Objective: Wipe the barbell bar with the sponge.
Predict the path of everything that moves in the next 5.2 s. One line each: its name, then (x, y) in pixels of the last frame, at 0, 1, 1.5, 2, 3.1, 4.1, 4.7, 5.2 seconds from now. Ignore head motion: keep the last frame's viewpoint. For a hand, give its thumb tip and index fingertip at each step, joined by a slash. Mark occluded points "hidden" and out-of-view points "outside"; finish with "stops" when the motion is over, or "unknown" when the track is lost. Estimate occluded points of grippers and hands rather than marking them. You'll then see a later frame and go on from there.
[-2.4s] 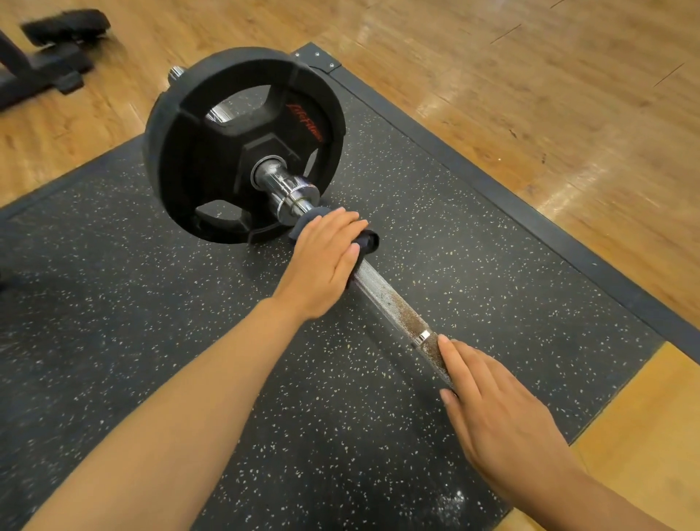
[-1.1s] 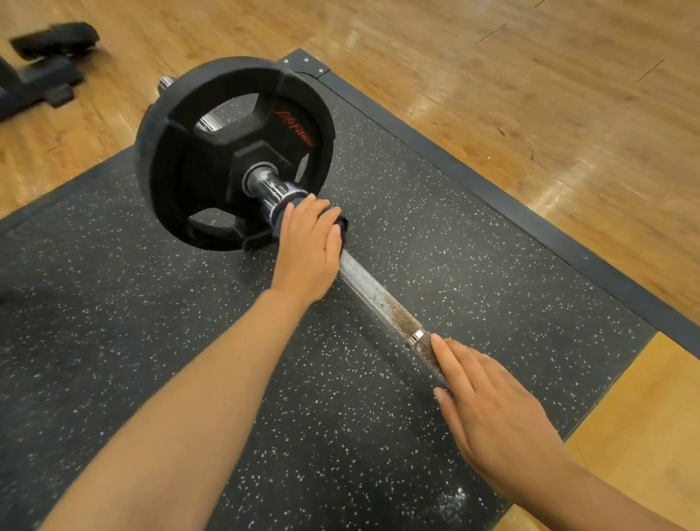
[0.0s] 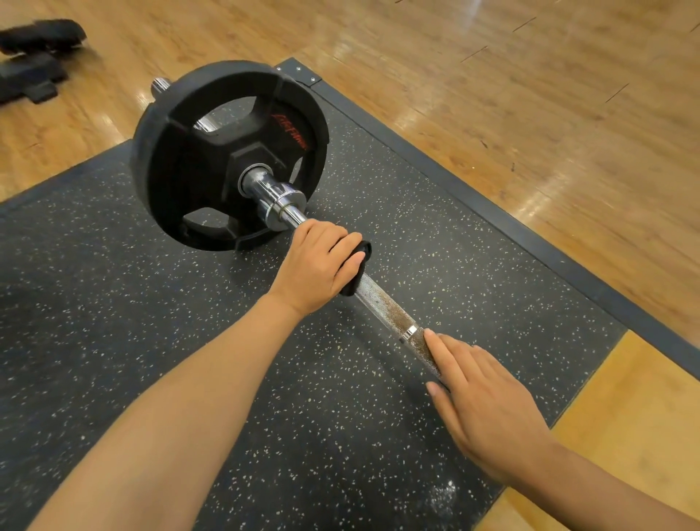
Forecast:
dark blue sponge cloth: (341, 259) (275, 203) (290, 189) (293, 195) (291, 192) stops
left hand: (358, 244)/(353, 233) (298, 188)/(290, 176) (307, 167)/(310, 175) (314, 182)/(315, 185) (300, 187)/(303, 173) (298, 185)/(301, 182) (298, 173)/(302, 187) (298, 178)/(297, 188)
right hand: (432, 380)/(430, 331) (320, 264)/(326, 228) (324, 263)/(332, 234) (328, 261)/(335, 233) (326, 261)/(334, 233) (327, 266)/(332, 233) (330, 274)/(321, 232) (334, 286)/(332, 250)

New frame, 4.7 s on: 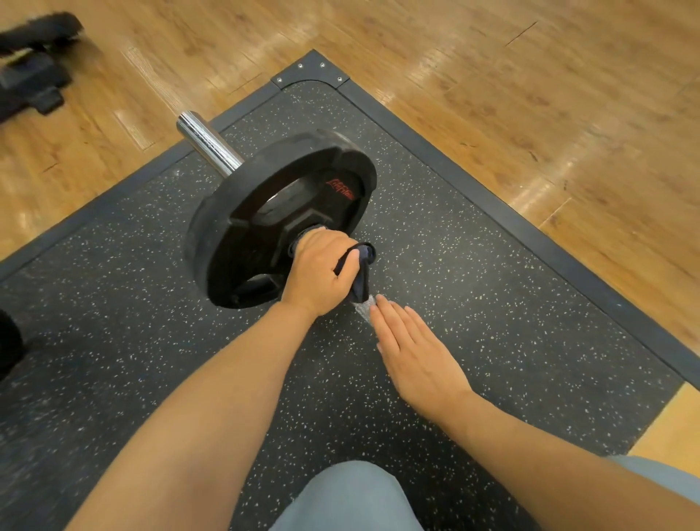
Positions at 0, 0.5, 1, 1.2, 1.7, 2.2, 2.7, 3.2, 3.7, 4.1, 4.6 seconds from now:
dark blue sponge cloth: (343, 263) (339, 265) (338, 260) (349, 270) (350, 280) (346, 268) (337, 280) (319, 306) (261, 376) hidden hidden
left hand: (351, 245)/(352, 251) (351, 252)/(347, 253) (344, 255)/(340, 244) (357, 263)/(355, 249) (358, 279)/(356, 255) (363, 260)/(360, 250) (340, 290)/(355, 269) (327, 305)/(326, 283) (307, 335)/(270, 326) unknown
right hand: (386, 348)/(376, 304) (393, 365)/(387, 322) (393, 362)/(389, 320) (392, 362)/(389, 320) (396, 361)/(390, 320) (394, 362)/(390, 320) (393, 363)/(389, 320) (395, 366)/(389, 324) (408, 395)/(399, 317) unknown

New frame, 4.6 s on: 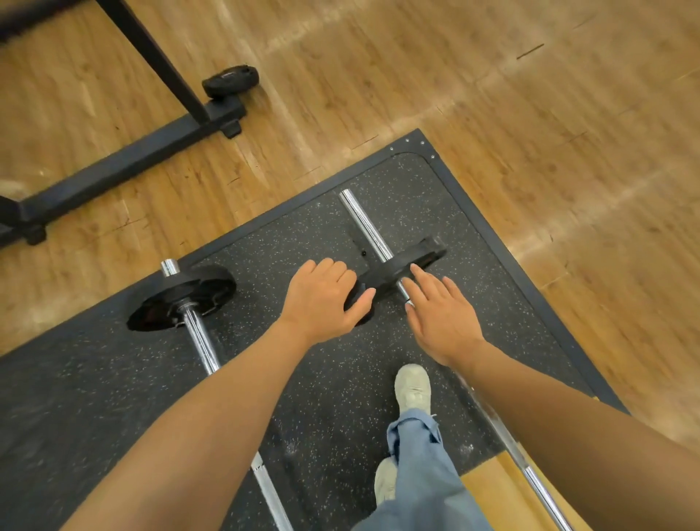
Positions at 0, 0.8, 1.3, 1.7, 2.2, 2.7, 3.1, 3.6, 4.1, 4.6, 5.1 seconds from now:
dark blue sponge cloth: (346, 296) (333, 235) (358, 244) (375, 252) (379, 253) (379, 243) (380, 244) (375, 236) (376, 240) (378, 241) (369, 232)
left hand: (368, 281)/(341, 286) (358, 227)/(345, 232) (376, 235)/(367, 241) (387, 256)/(394, 248) (381, 253)/(388, 242) (382, 235)/(383, 221) (384, 240)/(383, 232) (379, 228)/(374, 212) (382, 234)/(374, 218) (384, 237)/(375, 217) (374, 226)/(367, 208)
right hand: (408, 305)/(407, 281) (385, 254)/(391, 247) (382, 258)/(389, 250) (383, 258)/(391, 244) (381, 260)/(400, 242) (388, 250)/(412, 235) (389, 252)/(408, 237) (387, 252)/(404, 240) stops

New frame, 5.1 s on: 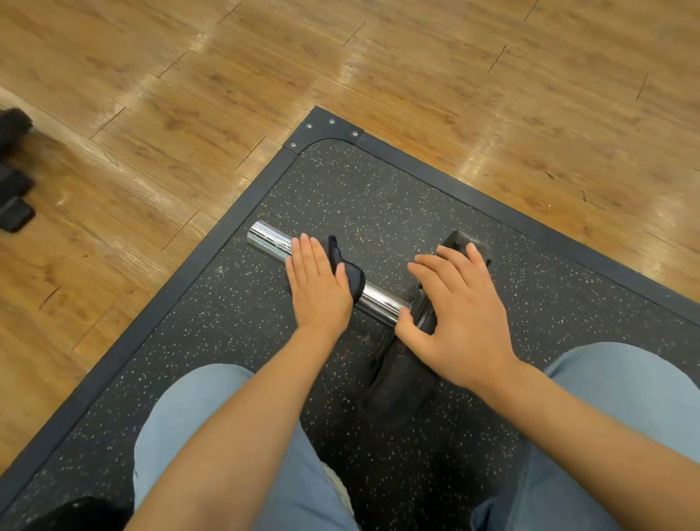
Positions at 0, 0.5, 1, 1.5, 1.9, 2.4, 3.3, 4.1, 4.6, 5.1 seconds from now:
dark blue sponge cloth: (332, 275) (329, 273) (343, 283) (323, 275) (314, 267) (322, 272) (295, 264) (311, 269) (321, 276) (287, 257)
left hand: (337, 262)/(308, 236) (341, 259)/(310, 235) (377, 285)/(373, 265) (358, 263)/(332, 245) (324, 248)/(299, 227) (335, 258)/(309, 235) (311, 242)/(276, 222) (341, 258)/(317, 234) (340, 259)/(308, 237) (300, 238)/(272, 218)
right hand: (403, 305)/(412, 269) (403, 306)/(411, 271) (394, 285)/(417, 264) (399, 281)/(413, 268) stops

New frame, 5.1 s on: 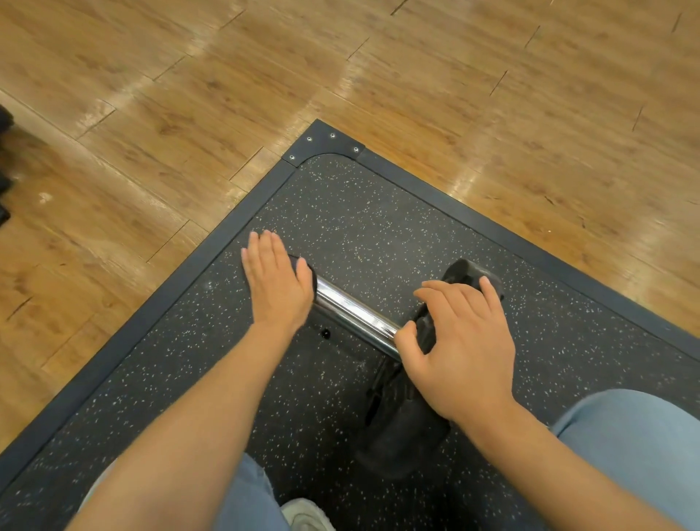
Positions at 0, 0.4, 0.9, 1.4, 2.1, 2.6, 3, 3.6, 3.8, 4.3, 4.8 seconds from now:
dark blue sponge cloth: (283, 279) (322, 307) (352, 326) (358, 328) (348, 319) (350, 319) (287, 276) (280, 269) (303, 290) (348, 319) (323, 302)
left hand: (298, 260)/(269, 237) (347, 300)/(330, 273) (387, 316)/(363, 296) (393, 321)/(364, 291) (375, 307)/(343, 279) (363, 301)/(334, 275) (299, 257)/(269, 235) (291, 246)/(267, 221) (325, 268)/(308, 256) (385, 307)/(380, 298) (360, 283)/(350, 290)

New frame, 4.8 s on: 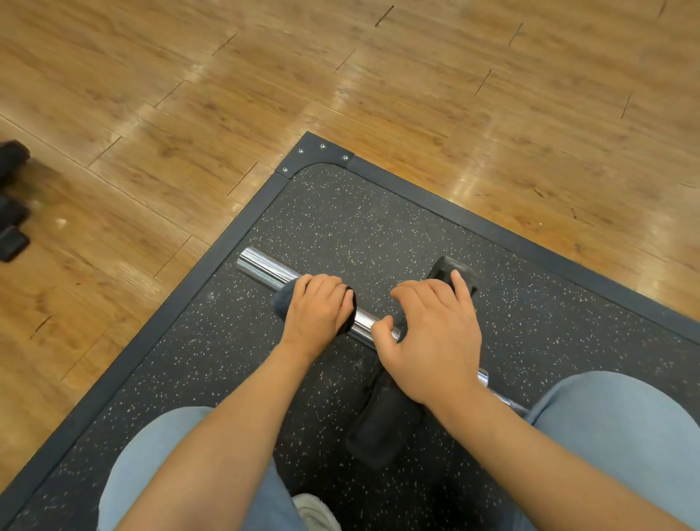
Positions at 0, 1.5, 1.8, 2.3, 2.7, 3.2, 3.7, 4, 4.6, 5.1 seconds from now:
dark blue sponge cloth: (313, 304) outside hidden hidden hidden hidden hidden hidden outside outside
left hand: (346, 284)/(339, 292) (21, 276)/outside unknown
right hand: (390, 313)/(396, 302) (279, 342)/(312, 318) unknown

